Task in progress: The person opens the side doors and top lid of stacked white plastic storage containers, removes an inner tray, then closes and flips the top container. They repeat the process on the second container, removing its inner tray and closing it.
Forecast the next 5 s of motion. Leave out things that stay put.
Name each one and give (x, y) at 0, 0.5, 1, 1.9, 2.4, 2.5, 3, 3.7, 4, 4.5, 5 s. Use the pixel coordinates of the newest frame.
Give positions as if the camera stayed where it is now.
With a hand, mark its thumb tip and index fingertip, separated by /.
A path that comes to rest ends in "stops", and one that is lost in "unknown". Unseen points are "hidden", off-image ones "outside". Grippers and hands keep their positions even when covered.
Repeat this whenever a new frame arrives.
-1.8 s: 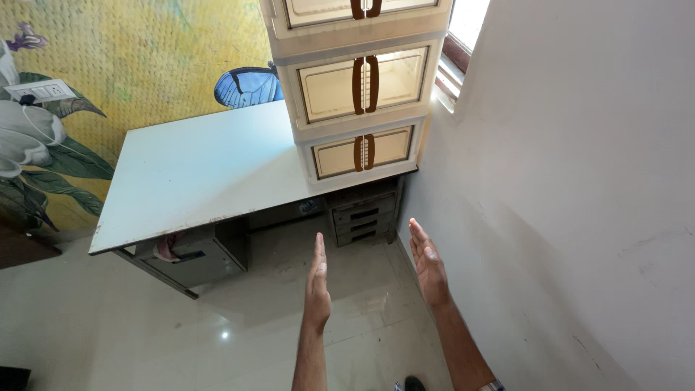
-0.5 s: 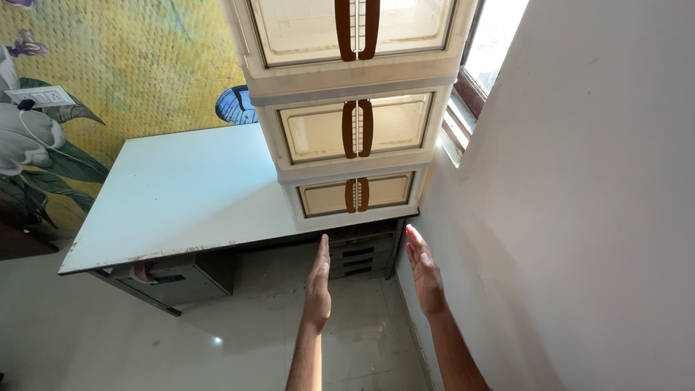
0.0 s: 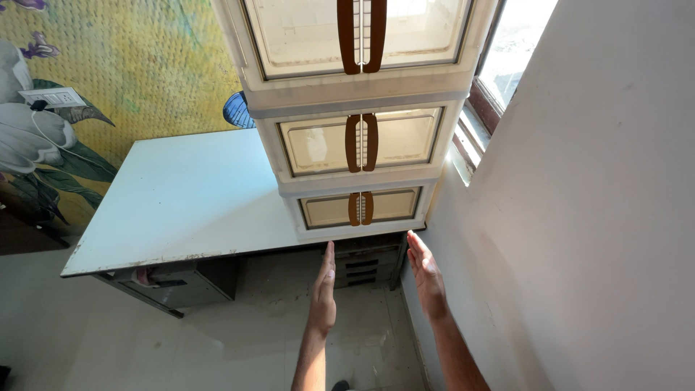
white plastic storage container with clear doors and lid: (356, 38) (356, 38) (356, 38) (356, 38) (356, 38) (356, 38) (356, 38) outside outside outside outside
left hand: (328, 271)/(330, 246) (324, 217)/(327, 199) (323, 179)/(328, 165) (319, 122)/(326, 104) (311, 83)/(318, 60) (310, 80)/(317, 58) (311, 79)/(320, 56) (313, 81)/(324, 60) (320, 85)/(331, 64) (359, 92)/(374, 72) (416, 101)/(431, 78)
right hand: (427, 258)/(415, 234) (409, 213)/(404, 194) (391, 178)/(390, 162) (388, 124)/(387, 107) (388, 66)/(387, 44) (389, 60)/(386, 37) (395, 49)/(387, 27) (393, 46)/(380, 29) (400, 52)/(384, 36) (448, 72)/(427, 53) (522, 93)/(502, 70)

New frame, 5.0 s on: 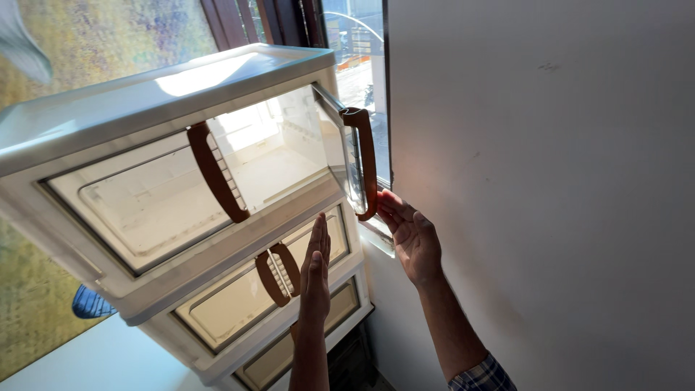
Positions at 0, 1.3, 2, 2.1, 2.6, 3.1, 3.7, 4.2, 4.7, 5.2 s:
white plastic storage container with clear doors and lid: (190, 163) (163, 156) (163, 156) (163, 156) (163, 156) (163, 156) (163, 156) (160, 149) (168, 145) (183, 141)
left hand: (317, 253)/(317, 217) (385, 205)/(390, 177) (294, 249)/(295, 213) (267, 263)/(270, 222) (137, 316)/(139, 263) (96, 328)/(105, 272) (99, 325)/(108, 269) (110, 324)/(117, 271) unknown
right hand: (421, 210)/(387, 192) (496, 190)/(462, 169) (396, 216)/(363, 200) (373, 222)/(340, 204) (277, 223)/(240, 209) (232, 214)/(204, 197) (227, 211)/(201, 193) (221, 201)/(190, 193) (218, 221)/(189, 206) (188, 244)/(174, 208)

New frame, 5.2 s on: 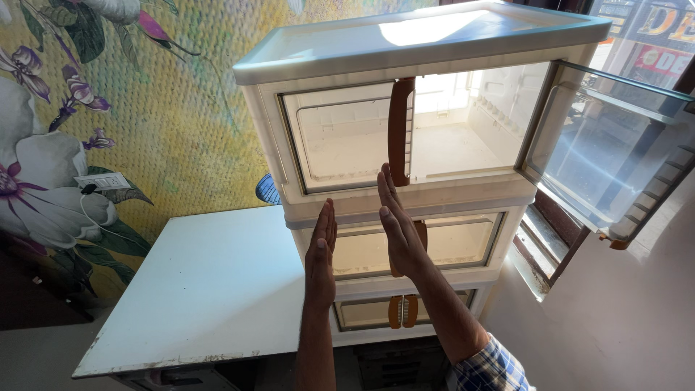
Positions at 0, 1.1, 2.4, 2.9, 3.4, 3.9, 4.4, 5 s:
white plastic storage container with clear doors and lid: (410, 115) (374, 116) (415, 125) (404, 137) (403, 145) (400, 125) stops
left hand: (320, 239)/(326, 204) (333, 234)/(350, 200) (308, 280)/(314, 235) (251, 313)/(259, 266) (243, 323)/(253, 279) (289, 293)/(300, 249) (362, 258)/(367, 219) (393, 202)/(381, 171)
right hand: (385, 209)/(381, 173) (405, 233)/(385, 201) (418, 222)/(385, 207) (361, 245)/(331, 231) (328, 256)/(297, 242) (379, 235)/(350, 216) (466, 224)/(436, 197) (421, 192)/(433, 165)

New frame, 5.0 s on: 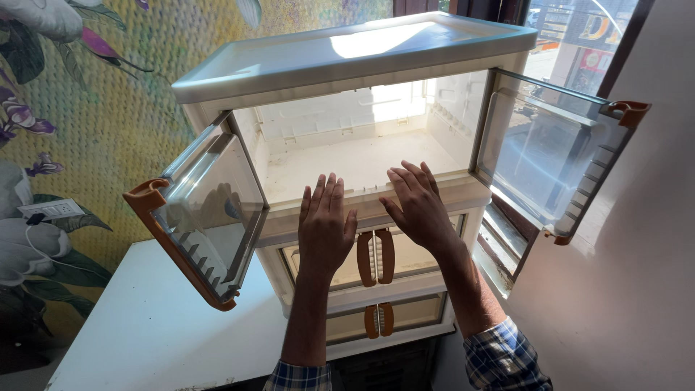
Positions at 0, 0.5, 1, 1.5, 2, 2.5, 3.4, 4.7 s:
white plastic storage container with clear doors and lid: (364, 125) (363, 123) (361, 122) (364, 115) (366, 116) (374, 112) (358, 154) (92, 218)
left hand: (354, 210)/(339, 181) (359, 202)/(346, 188) (355, 202)/(346, 188) (361, 210)/(346, 186) (361, 208)/(346, 185) (360, 212)/(348, 191) (343, 240)/(337, 222) (103, 316)/(77, 300)
right hand: (381, 199)/(391, 172) (377, 202)/(387, 180) (380, 197)/(389, 183) (378, 211)/(389, 180) (378, 209)/(388, 181) (379, 211)/(391, 186) (373, 236)/(382, 215) (136, 309)/(136, 277)

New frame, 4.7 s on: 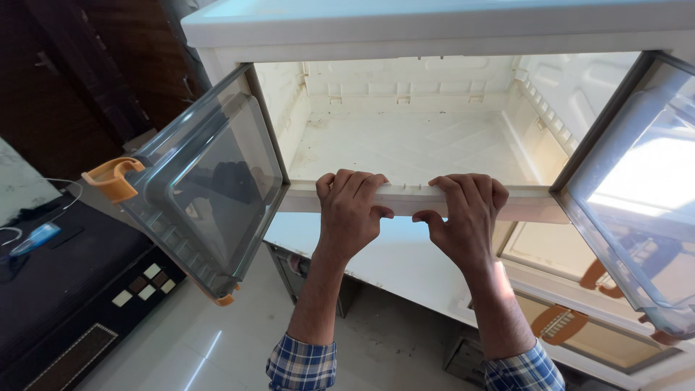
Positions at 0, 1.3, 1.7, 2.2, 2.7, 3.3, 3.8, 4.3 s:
white plastic storage container with clear doors and lid: (429, 106) (262, 59) (236, 52) (239, 43) (248, 46) (258, 57) (256, 62) (241, 63)
left hand: (391, 205)/(384, 183) (263, 135)/(253, 121) (235, 124)/(226, 112) (224, 114)/(215, 99) (224, 112)/(216, 98) (230, 116)/(223, 103) (229, 120)/(224, 111) (219, 127)/(216, 121)
right hand: (414, 211)/(433, 184) (282, 136)/(284, 115) (254, 123)/(255, 106) (241, 114)/(245, 100) (240, 115)/(245, 103) (246, 121)/(251, 110) (245, 123)/(249, 112) (230, 124)/(234, 111)

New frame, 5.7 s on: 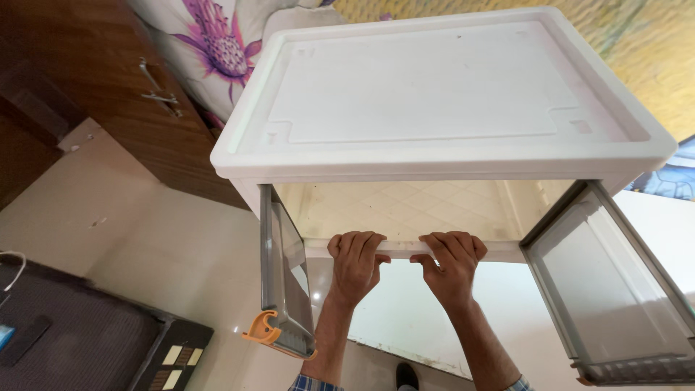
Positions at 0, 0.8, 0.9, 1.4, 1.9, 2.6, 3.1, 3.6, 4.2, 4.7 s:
white plastic storage container with clear doors and lid: (424, 147) (429, 128) (426, 130) (422, 130) (421, 138) (419, 152) (413, 163) (422, 153) stops
left hand: (390, 252)/(382, 237) (401, 211)/(398, 196) (401, 210)/(399, 194) (396, 200)/(394, 186) (393, 201)/(393, 189) (389, 214)/(393, 208) (385, 223)/(386, 217) (386, 232)/(377, 210) (385, 227)/(380, 205) (382, 221)/(380, 203)
right hand: (411, 250)/(423, 240) (417, 212)/(428, 201) (416, 211)/(427, 199) (411, 204)/(420, 195) (405, 206)/(416, 197) (409, 219)/(413, 210) (407, 230)/(411, 222) (404, 236)/(422, 220) (426, 225)/(439, 213) (430, 215)/(439, 205)

